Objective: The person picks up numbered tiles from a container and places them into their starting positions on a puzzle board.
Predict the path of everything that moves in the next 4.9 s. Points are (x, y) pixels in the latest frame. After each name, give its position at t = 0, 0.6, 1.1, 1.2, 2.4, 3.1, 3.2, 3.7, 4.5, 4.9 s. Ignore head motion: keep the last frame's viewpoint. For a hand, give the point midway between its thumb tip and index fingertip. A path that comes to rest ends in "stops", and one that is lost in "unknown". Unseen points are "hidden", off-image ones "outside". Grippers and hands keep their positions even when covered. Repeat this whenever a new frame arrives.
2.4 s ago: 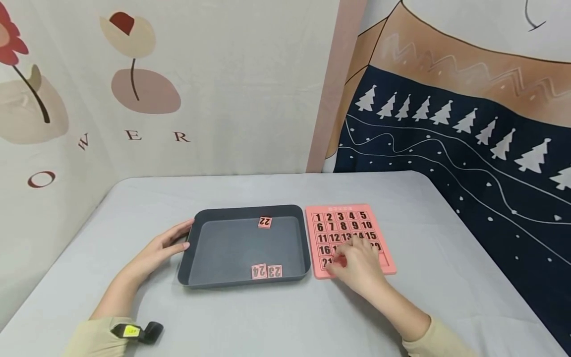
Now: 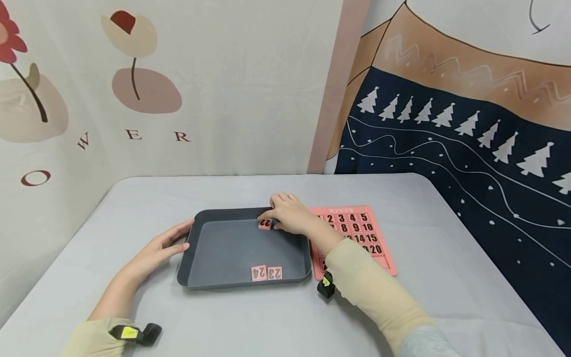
pink number tile 22: (265, 224) (267, 227) (268, 231) (268, 229) (327, 238) (344, 260) (344, 262) (343, 264) stops
right hand: (258, 225) (261, 227) (263, 233) (264, 232) (322, 246) (339, 269) (338, 271) (338, 273) (337, 270) (334, 259)

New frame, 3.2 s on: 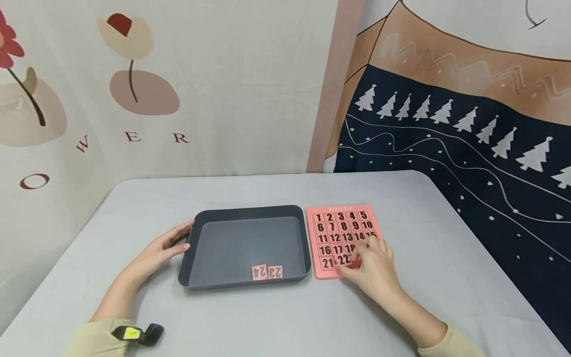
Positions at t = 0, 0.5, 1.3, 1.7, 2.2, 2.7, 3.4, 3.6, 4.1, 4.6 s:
right hand: (338, 269) (338, 272) (337, 269) (334, 258) (298, 253) (270, 267) (266, 273) (265, 273) (274, 271) (275, 264)

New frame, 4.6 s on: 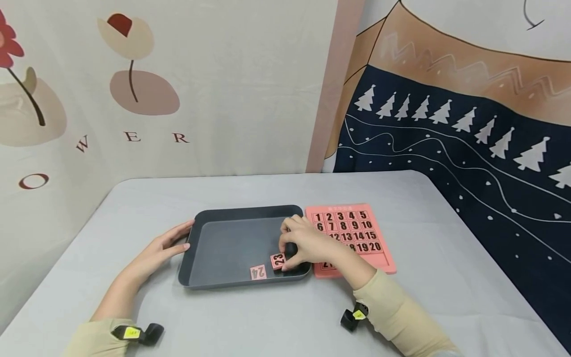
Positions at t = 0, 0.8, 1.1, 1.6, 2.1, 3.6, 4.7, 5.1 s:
pink number tile 23: (278, 262) (309, 245) (331, 246) (356, 254) (358, 260) hidden (355, 261) (355, 261)
right hand: (275, 263) (306, 251) (326, 253) (351, 262) (353, 269) (292, 249) (247, 271) (250, 272)

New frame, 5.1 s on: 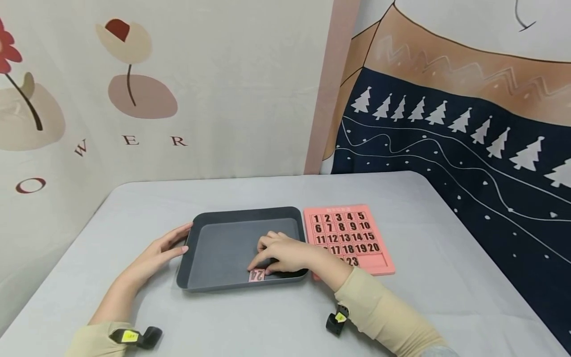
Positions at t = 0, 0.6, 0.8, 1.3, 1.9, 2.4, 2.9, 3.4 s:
pink number tile 24: (257, 275) (261, 268) (267, 263) (293, 256) (344, 250) (364, 257) stops
right hand: (248, 274) (257, 268) (263, 264) (289, 261) (338, 258) (358, 266) stops

